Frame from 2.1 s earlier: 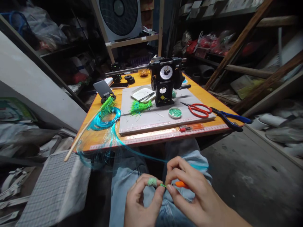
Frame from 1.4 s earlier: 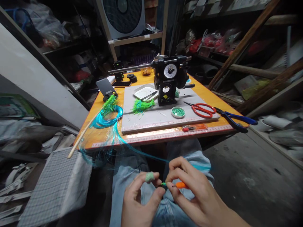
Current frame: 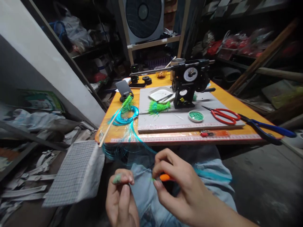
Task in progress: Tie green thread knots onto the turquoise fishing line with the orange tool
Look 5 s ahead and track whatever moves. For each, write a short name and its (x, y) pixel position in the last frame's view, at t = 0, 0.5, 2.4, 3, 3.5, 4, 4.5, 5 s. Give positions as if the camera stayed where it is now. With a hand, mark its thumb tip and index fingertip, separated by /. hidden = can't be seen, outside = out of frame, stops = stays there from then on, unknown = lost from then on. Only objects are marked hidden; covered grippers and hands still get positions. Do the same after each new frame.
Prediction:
orange-handled needle tool: (165, 178) (111, 140) (277, 175) (185, 177) (160, 111) (190, 171) (208, 179) (221, 175)
short green thread: (153, 180) (100, 147) hidden hidden hidden hidden hidden hidden
short green thread: hidden hidden hidden hidden hidden (175, 149) (184, 167) (204, 167)
left hand: (128, 183)/(129, 184) (100, 189)/(104, 190) (150, 166)/(147, 175) (176, 178)/(178, 180) (162, 168)/(161, 171) (163, 159)/(163, 164) (186, 173)/(181, 174) (193, 180)/(186, 182)
right hand: (159, 181)/(155, 181) (104, 149)/(103, 151) (246, 166)/(248, 175) (184, 177)/(183, 183) (159, 113)/(160, 115) (181, 155)/(172, 156) (187, 174)/(181, 178) (197, 171)/(191, 171)

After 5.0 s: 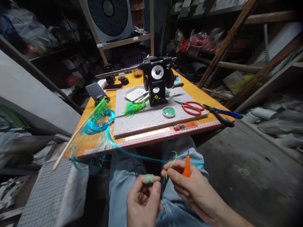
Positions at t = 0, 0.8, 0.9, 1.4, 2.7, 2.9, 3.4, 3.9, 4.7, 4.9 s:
orange-handled needle tool: (187, 167) (183, 171) (183, 171) (184, 173) (188, 178) (187, 177) (185, 178) (183, 177) (185, 178) (187, 176)
short green thread: (173, 163) (173, 174) (173, 173) (172, 171) (178, 177) (181, 167) (178, 172) (176, 174) (171, 176) (170, 175)
left hand: (162, 180)/(160, 182) (163, 179)/(161, 194) (164, 179)/(161, 194) (162, 182)/(161, 195) (159, 182)/(162, 184) (162, 187)/(160, 175) (156, 186)/(153, 180) (158, 187)/(157, 180) (158, 184)/(159, 186) (157, 186)/(159, 189)
right hand: (166, 168)/(163, 169) (164, 176)/(165, 177) (164, 176)/(165, 177) (161, 180)/(166, 174) (162, 176)/(166, 174) (161, 176)/(165, 169) (161, 177)/(163, 169) (160, 177)/(161, 169) (163, 176)/(161, 182) (165, 173)/(165, 180)

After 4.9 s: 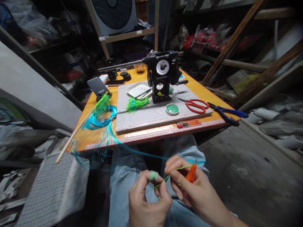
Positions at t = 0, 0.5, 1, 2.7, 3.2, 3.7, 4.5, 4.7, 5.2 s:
orange-handled needle tool: (192, 173) (190, 169) (186, 176) (183, 186) (181, 186) (179, 190) (174, 103) (172, 103) (191, 152)
short green thread: (173, 172) (173, 166) (172, 171) (175, 173) (173, 174) (172, 176) (152, 162) (153, 160) (161, 169)
left hand: (159, 182)/(162, 185) (161, 187)/(157, 179) (159, 185)/(158, 191) unknown
right hand: (169, 169)/(168, 177) (167, 165)/(170, 174) (162, 178)/(161, 178) (163, 187)/(161, 191) (161, 188)/(161, 191) (161, 193)/(160, 197) (171, 106)/(171, 105) (168, 105)/(167, 103) (166, 166)/(169, 153)

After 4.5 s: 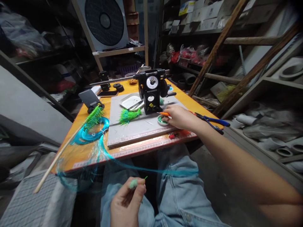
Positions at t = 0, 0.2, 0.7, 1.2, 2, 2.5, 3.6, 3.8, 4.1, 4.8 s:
orange-handled needle tool: (165, 114) (163, 114) (182, 166) (185, 169) (185, 170) (185, 173) (177, 184) (177, 184) (176, 184) (169, 202)
short green thread: (145, 178) (147, 177) (155, 186) (159, 191) (159, 192) (159, 193) (151, 201) (149, 200) (150, 200) (148, 198)
left hand: (143, 183)/(141, 181) (144, 182)/(144, 185) (151, 192)/(150, 205) (153, 197)/(153, 210) (153, 197)/(153, 210) (155, 197)/(154, 211) (150, 196)/(145, 186) (151, 195)/(141, 187) (153, 197)/(141, 188) (148, 197)/(145, 189)
right hand: (162, 117)/(162, 116) (160, 117)/(159, 114) (158, 183)/(161, 168) (162, 188)/(163, 168) (161, 188)/(163, 169) (160, 194)/(162, 173) (157, 215)/(160, 191) (156, 215)/(162, 191) (157, 214)/(163, 192) (156, 195)/(150, 200)

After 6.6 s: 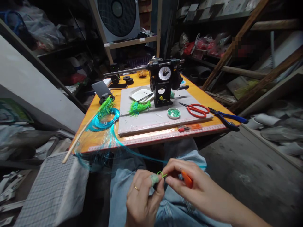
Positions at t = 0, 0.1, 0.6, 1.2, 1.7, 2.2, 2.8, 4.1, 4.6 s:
orange-handled needle tool: (187, 179) (186, 178) (187, 183) (180, 189) (181, 191) (180, 189) (169, 182) (159, 173) (166, 185)
short green thread: (161, 174) (161, 173) (163, 181) (159, 176) (159, 178) (157, 177) (157, 180) (151, 169) (154, 179)
left hand: (158, 180)/(165, 181) (158, 180)/(163, 181) (161, 181)/(160, 184) (156, 173)/(156, 183) (155, 174)/(155, 184) (154, 173)/(153, 183) (154, 178)/(153, 185) (149, 173)/(151, 180) (154, 179)/(153, 187)
right hand: (165, 175)/(164, 181) (166, 174)/(167, 181) (167, 179)/(168, 187) (156, 199)/(161, 204) (157, 199)/(162, 207) (159, 196)/(160, 197) (164, 183)/(155, 177) (163, 180)/(150, 173) (162, 182)/(164, 192)

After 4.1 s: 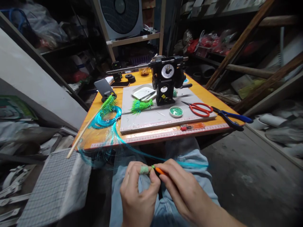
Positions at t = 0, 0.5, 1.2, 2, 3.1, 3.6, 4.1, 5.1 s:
orange-handled needle tool: (160, 171) (168, 183) (174, 183) (232, 116) (184, 181) (221, 134) (209, 108) (191, 199)
short green thread: (153, 166) (156, 176) (159, 176) (150, 168) (163, 173) (163, 167) (158, 164) (158, 179)
blue and black handled pliers: (229, 118) (229, 118) (229, 118) (228, 116) (188, 187) (219, 134) (245, 115) (245, 115)
red-handled scissors: (198, 109) (198, 109) (198, 109) (198, 109) (198, 109) (198, 109) (198, 108) (186, 203)
left hand: (151, 170)/(153, 178) (156, 176)/(155, 184) (157, 180)/(155, 187) (145, 175)/(144, 187) (160, 181)/(165, 186) (161, 174)/(168, 181) (159, 172)/(164, 190) (153, 186)/(156, 209)
right hand: (165, 178)/(152, 171) (163, 180)/(166, 189) (171, 184)/(164, 181) (220, 119)/(225, 115) (182, 187)/(176, 182) (208, 136)/(207, 132) (205, 109)/(204, 106) (184, 214)/(168, 207)

